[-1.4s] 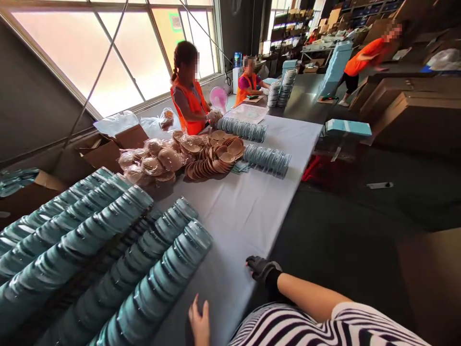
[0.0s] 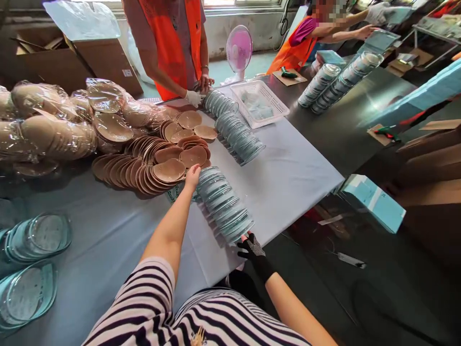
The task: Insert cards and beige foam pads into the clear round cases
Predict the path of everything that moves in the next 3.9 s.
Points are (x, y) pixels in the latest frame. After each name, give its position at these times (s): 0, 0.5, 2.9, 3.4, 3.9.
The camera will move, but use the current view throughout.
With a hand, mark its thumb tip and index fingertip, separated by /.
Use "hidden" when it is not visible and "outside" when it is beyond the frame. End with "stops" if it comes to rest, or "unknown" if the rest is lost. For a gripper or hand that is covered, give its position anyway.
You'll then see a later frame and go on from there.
short row of clear round cases: (224, 204) (238, 219) (201, 232) stops
beige foam pad pair: hidden (187, 161) hidden hidden (194, 190)
small stack of beige foam pads: hidden hidden (170, 171) (173, 174) (155, 186)
left hand: (199, 168)/(201, 166) (199, 221)/(199, 220) (183, 176)/(188, 181) (183, 177)/(186, 175) (148, 187)/(160, 182)
right hand: (241, 234)/(244, 230) (267, 216)/(262, 215) unknown

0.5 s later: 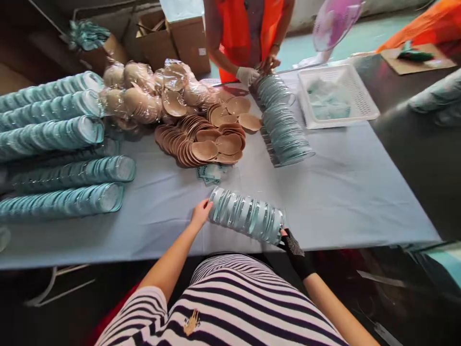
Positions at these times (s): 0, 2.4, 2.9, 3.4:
short row of clear round cases: (247, 215) (210, 210) stops
beige foam pad pair: (218, 146) hidden hidden (215, 173)
small stack of beige foam pads: hidden (204, 150) (206, 154) (187, 159)
left hand: (211, 201)/(212, 200) (213, 158)/(216, 164) (213, 159)/(216, 158) (182, 158)/(192, 157)

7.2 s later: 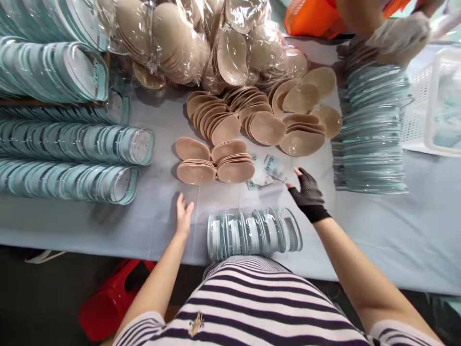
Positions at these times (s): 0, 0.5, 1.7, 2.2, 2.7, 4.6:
short row of clear round cases: (254, 234) (221, 227) (205, 215) stops
beige foam pad pair: hidden hidden (188, 277) (204, 312) (200, 310) (191, 310)
left hand: (192, 201)/(180, 193) (184, 217)/(178, 208) (174, 290)/(182, 283) (200, 301)/(202, 298) (196, 296)/(197, 297) (199, 256)/(206, 247)

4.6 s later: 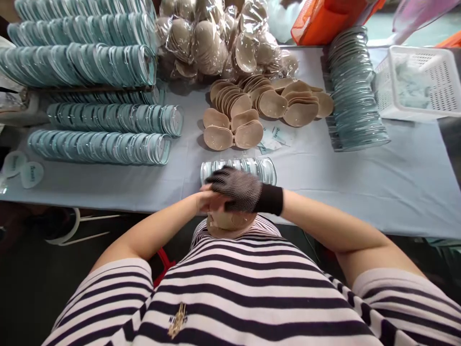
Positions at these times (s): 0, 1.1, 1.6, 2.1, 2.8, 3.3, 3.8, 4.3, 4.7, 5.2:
beige foam pad pair: (230, 220) (236, 165) (239, 160) (259, 166) (279, 190) (274, 177) (273, 181) (274, 178) (273, 179) (275, 182)
small white and teal packet: hidden (292, 121) (240, 173) (253, 173) hidden hidden hidden hidden hidden hidden
left hand: (233, 185)/(236, 185) (230, 157)/(235, 160) (232, 156)/(237, 158) (251, 164)/(251, 160) (267, 179)/(269, 175) (264, 181)/(275, 161) (264, 181)/(271, 162) (266, 183)/(270, 172) (265, 184)/(268, 177) (268, 182)/(268, 176)
right hand: (220, 199)/(212, 186) (291, 125)/(290, 126) (247, 166)/(251, 156) unknown

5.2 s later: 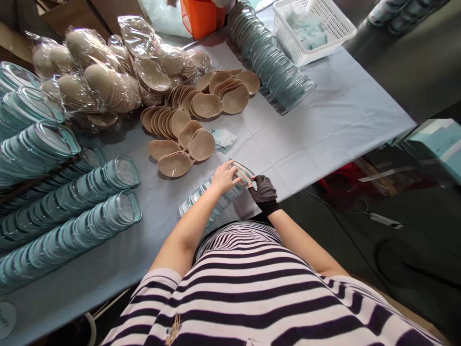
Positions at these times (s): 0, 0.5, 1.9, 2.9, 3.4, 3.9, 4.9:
beige foam pad pair: hidden hidden (204, 175) (223, 231) (219, 227) (211, 214) (195, 195)
small white and teal packet: hidden hidden (185, 120) (185, 120) (185, 120) (185, 120) (178, 113)
left hand: (240, 179)/(237, 173) (231, 169)/(229, 159) (199, 170)/(200, 177) (222, 225)/(223, 229) (214, 232)/(223, 212) (202, 188)/(218, 196) (195, 192)/(196, 192)
right hand: (251, 182)/(252, 177) (246, 157)/(242, 149) (204, 165)/(204, 169) (218, 209)/(221, 211) (227, 201)/(229, 201) (206, 194)/(201, 186) (177, 106)/(180, 111)

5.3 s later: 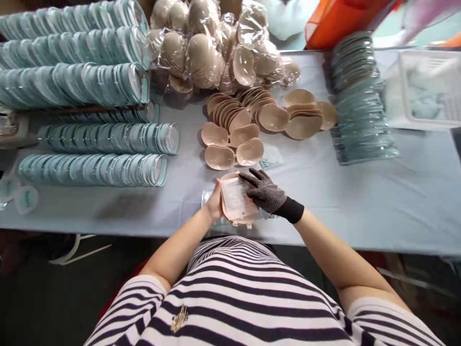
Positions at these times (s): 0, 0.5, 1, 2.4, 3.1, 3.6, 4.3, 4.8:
beige foam pad pair: (238, 199) (252, 215) (282, 232) (260, 211) (261, 214) (263, 211) (269, 201) (269, 201)
small white and teal packet: (235, 196) (249, 207) (272, 231) hidden hidden hidden hidden hidden
beige foam pad pair: hidden hidden hidden hidden hidden hidden (235, 158) (245, 159)
left hand: (227, 179)/(243, 184) (250, 202)/(251, 200) (272, 231)/(273, 215) (251, 206)/(260, 203) (261, 211)/(254, 205) (260, 207)/(259, 203) (241, 174)/(241, 160) (235, 161)/(235, 165)
right hand: (246, 197)/(247, 200) (265, 234)/(257, 207) (283, 239)/(278, 232) (259, 216)/(257, 215) (253, 224)/(253, 221) (252, 225)/(252, 223) (254, 156)/(255, 147) (266, 155)/(261, 146)

